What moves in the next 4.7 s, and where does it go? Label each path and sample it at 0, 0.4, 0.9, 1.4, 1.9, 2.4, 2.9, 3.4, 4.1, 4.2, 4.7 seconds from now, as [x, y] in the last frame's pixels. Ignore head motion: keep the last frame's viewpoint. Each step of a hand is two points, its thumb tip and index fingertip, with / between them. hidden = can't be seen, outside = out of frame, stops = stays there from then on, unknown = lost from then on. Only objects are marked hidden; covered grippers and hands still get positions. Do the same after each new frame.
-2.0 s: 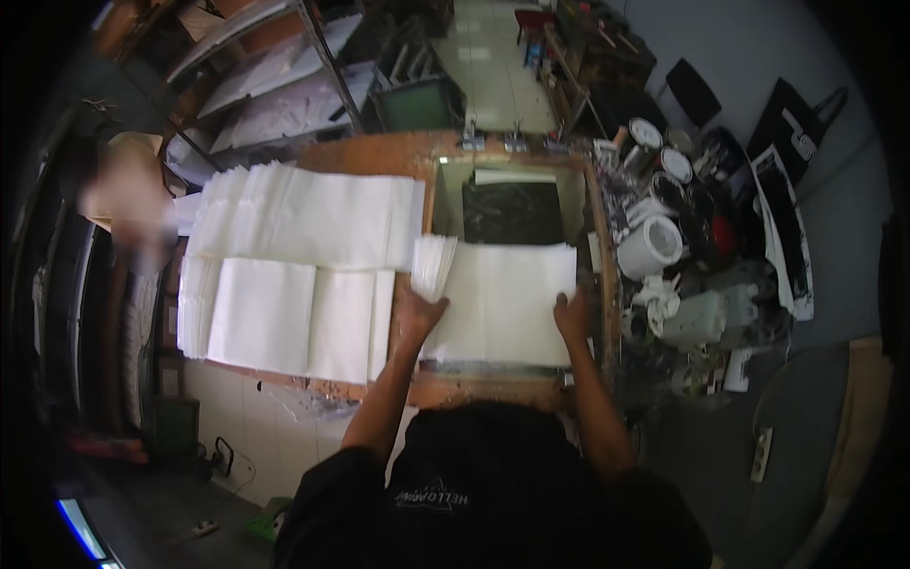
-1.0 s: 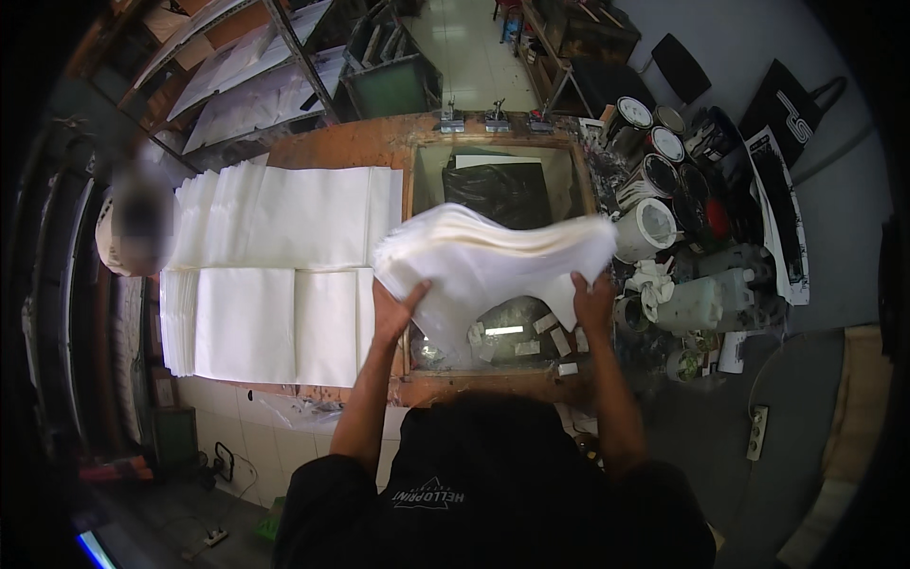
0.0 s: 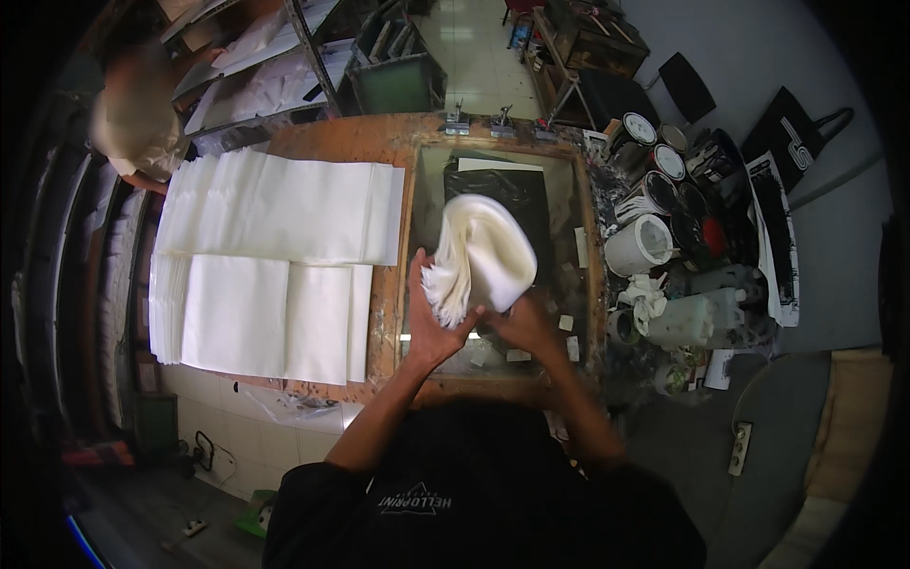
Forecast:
stack of white fabric bags: [481, 256] [464, 270] [453, 267] [476, 247] [466, 291] [473, 265] [488, 268] [481, 302] [494, 226] [486, 235] [477, 292]
left hand: [477, 305]/[427, 256] [479, 303]/[417, 257] [470, 295]/[411, 244] [445, 264]/[429, 237] [465, 258]/[464, 247] [423, 300]/[363, 254] [426, 298]/[381, 250] [424, 283]/[405, 266] [418, 271]/[366, 233] [420, 284]/[360, 247] [405, 262]/[381, 255]
right hand: [487, 309]/[505, 268] [456, 310]/[454, 207] [443, 303]/[454, 213] [493, 288]/[510, 271] [525, 268]/[498, 275] [544, 274]/[561, 254] [555, 284]/[570, 270] [548, 279]/[558, 272] [563, 256]/[570, 250] [567, 273]/[575, 265] [546, 293]/[556, 279]

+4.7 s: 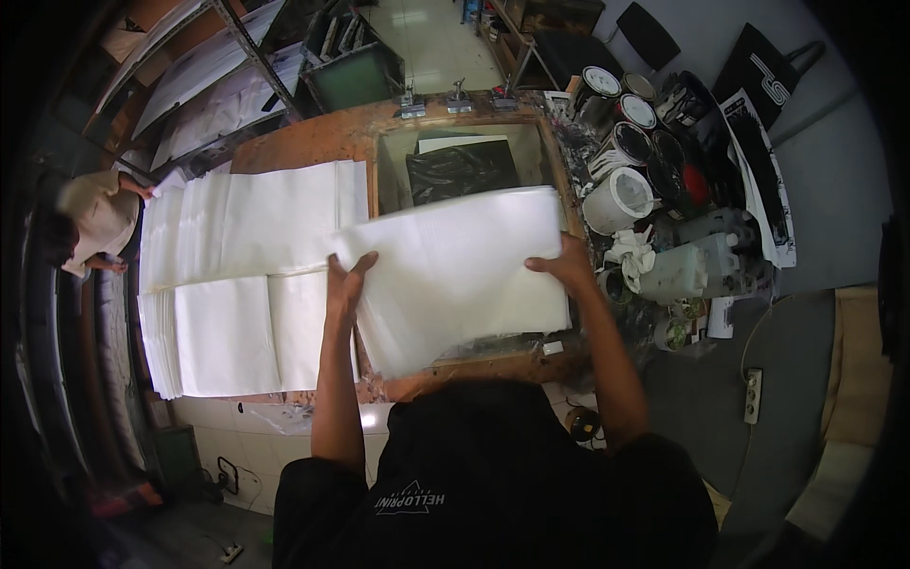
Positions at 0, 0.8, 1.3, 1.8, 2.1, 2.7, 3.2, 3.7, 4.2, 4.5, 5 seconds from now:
stack of white fabric bags: [455, 273] [459, 217] [465, 258] [451, 253] [460, 280] [449, 226] [461, 247] [461, 271] [447, 276] [451, 276] [457, 276]
left hand: [377, 256]/[354, 253] [398, 260]/[325, 232] [386, 272]/[332, 247] [375, 252]/[348, 236] [394, 263]/[360, 253] [389, 260]/[312, 244] [388, 259]/[324, 247] [397, 254]/[347, 229] [509, 267]/[502, 236] [426, 259]/[405, 235] [454, 246]/[435, 221]
right hand: [527, 263]/[535, 247] [537, 226]/[543, 211] [548, 244]/[557, 238] [532, 237]/[538, 233] [521, 257]/[530, 245] [541, 240]/[547, 231] [530, 248]/[543, 240] [514, 277]/[520, 272] stops

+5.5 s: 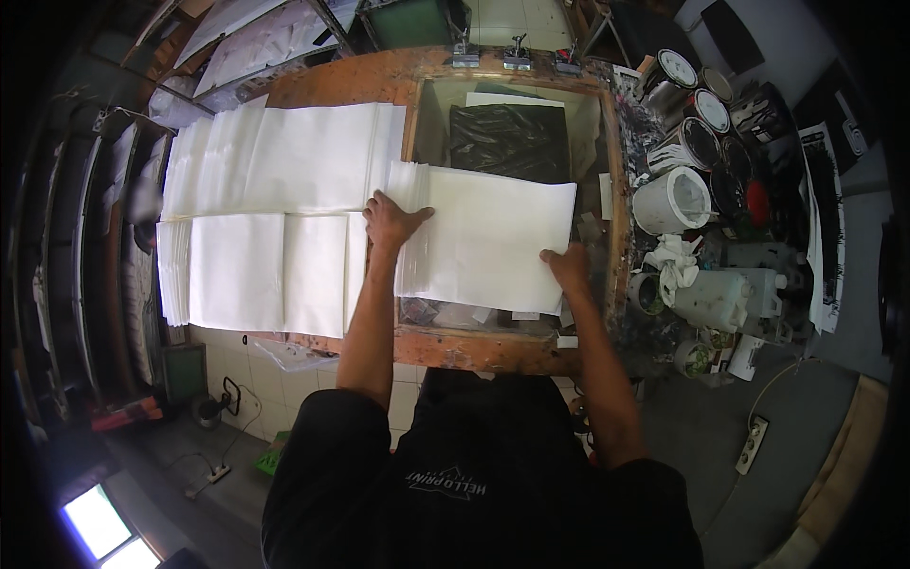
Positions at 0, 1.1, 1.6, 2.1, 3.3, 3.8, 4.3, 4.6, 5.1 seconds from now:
stack of white fabric bags: [483, 239] [491, 189] [484, 242] [478, 212] [496, 227] [384, 243] [212, 291] [173, 359] [222, 408]
left hand: [432, 213]/[379, 189] [450, 222]/[387, 191] [443, 233]/[382, 192] [436, 233]/[359, 220] [445, 246]/[389, 210] [320, 251]/[268, 196] [189, 306]/[143, 277] [186, 391]/[154, 394] [229, 432]/[213, 437]
right hand: [543, 254]/[551, 251] [569, 258]/[576, 231] [544, 244]/[553, 240] [559, 267]/[567, 256] [571, 237]/[579, 228] [493, 262]/[504, 237] [261, 279]/[275, 255] [187, 356]/[193, 346] [222, 384]/[223, 375]

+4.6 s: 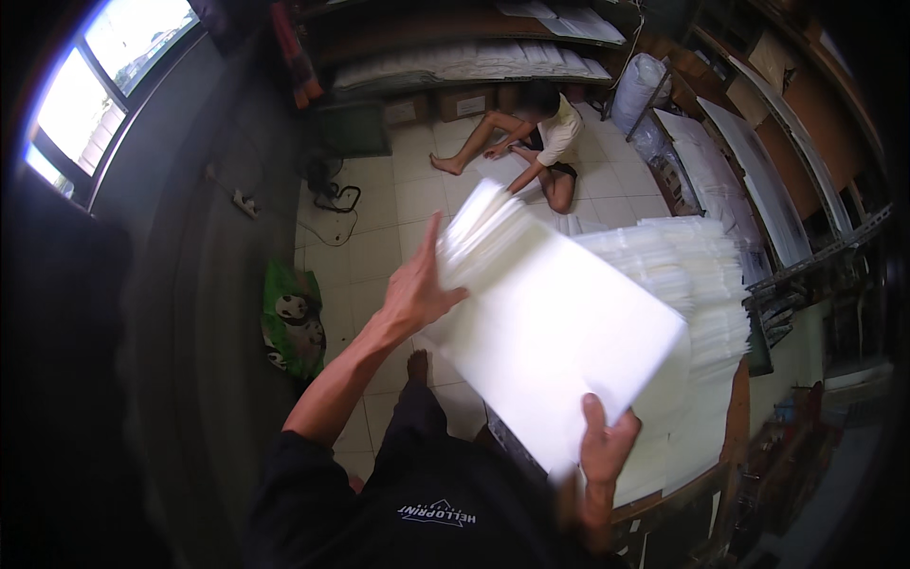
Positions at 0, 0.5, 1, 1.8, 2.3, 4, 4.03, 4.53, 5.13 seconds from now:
stack of white fabric bags: [552, 324] [379, 267] [395, 175] [379, 85] [373, 79] [374, 84] [377, 84] [381, 76] [381, 76]
left hand: [463, 298]/[434, 214] [341, 275]/[320, 236] [364, 184]/[351, 172] [357, 94]/[340, 90] [349, 79]/[334, 80] [360, 88]/[356, 81] [360, 88]/[356, 81] [384, 108]/[383, 99] [490, 42]/[491, 31]
right hand: [591, 396]/[591, 389] [425, 282]/[433, 277] [431, 184]/[441, 181] [407, 81]/[409, 83] [396, 63]/[399, 62] [391, 72]/[394, 69] [392, 76]/[395, 73] [445, 192]/[457, 199] [437, 193]/[439, 202]

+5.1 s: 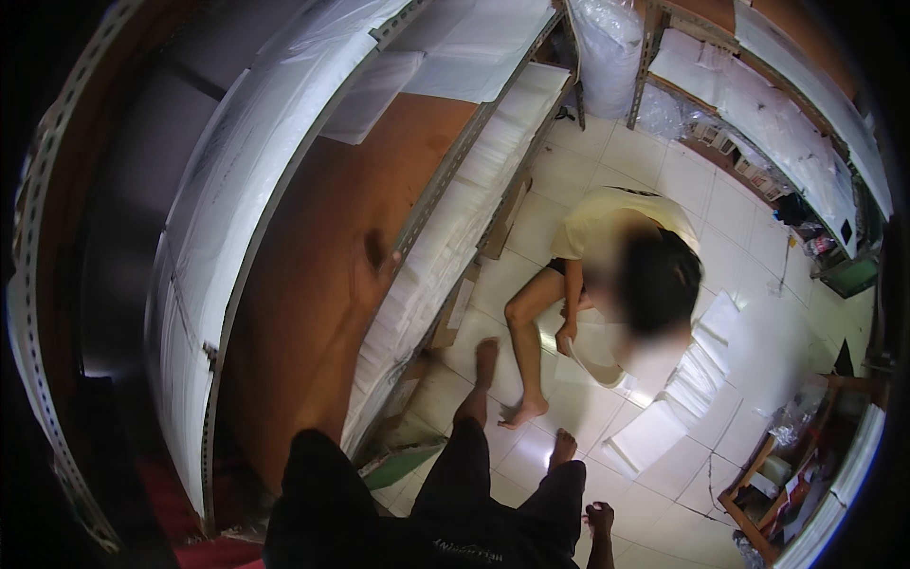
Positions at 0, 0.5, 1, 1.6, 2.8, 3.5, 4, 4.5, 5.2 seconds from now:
stack of white fabric bags: [370, 95] [370, 95] [363, 97] [371, 111] [553, 477] outside hidden hidden hidden
left hand: [394, 256]/[366, 229] [342, 155]/[329, 133] [347, 141]/[338, 130] [353, 156]/[344, 151] [507, 494]/[509, 494] outside unknown
right hand: [587, 508]/[593, 504] [525, 520]/[532, 519] [496, 500]/[501, 501] [498, 449]/[504, 448] [531, 513]/[532, 510] outside unknown

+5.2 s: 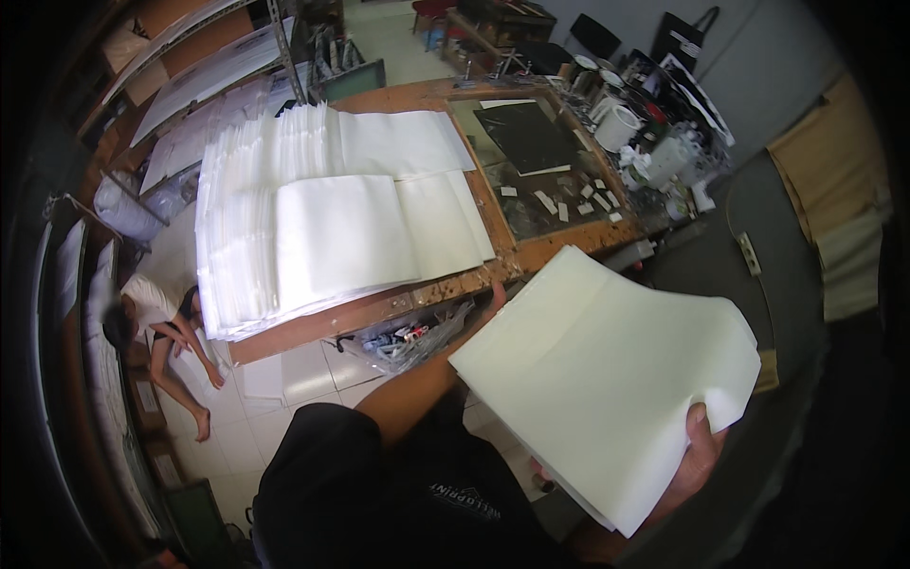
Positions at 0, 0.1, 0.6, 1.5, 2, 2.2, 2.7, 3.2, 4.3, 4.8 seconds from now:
stack of white fabric bags: [604, 381] [607, 314] [563, 186] [539, 150] [543, 152] [561, 112] [536, 38] [547, 30] [554, 1] [584, 93]
left hand: [490, 279]/[543, 306] [501, 241]/[544, 264] [502, 197]/[487, 202] [533, 188]/[478, 172] [543, 215]/[514, 192] [536, 231]/[506, 205] [524, 91]/[482, 83] [600, 92]/[557, 76] [554, 144]/[529, 138] [488, 154]/[522, 142]
right hand: [690, 403]/[700, 367] [692, 313]/[695, 283] [611, 165]/[605, 151] [586, 150]/[586, 145] [581, 128]/[578, 124] [581, 61]/[575, 54] outside outside outside [631, 48]/[626, 32]

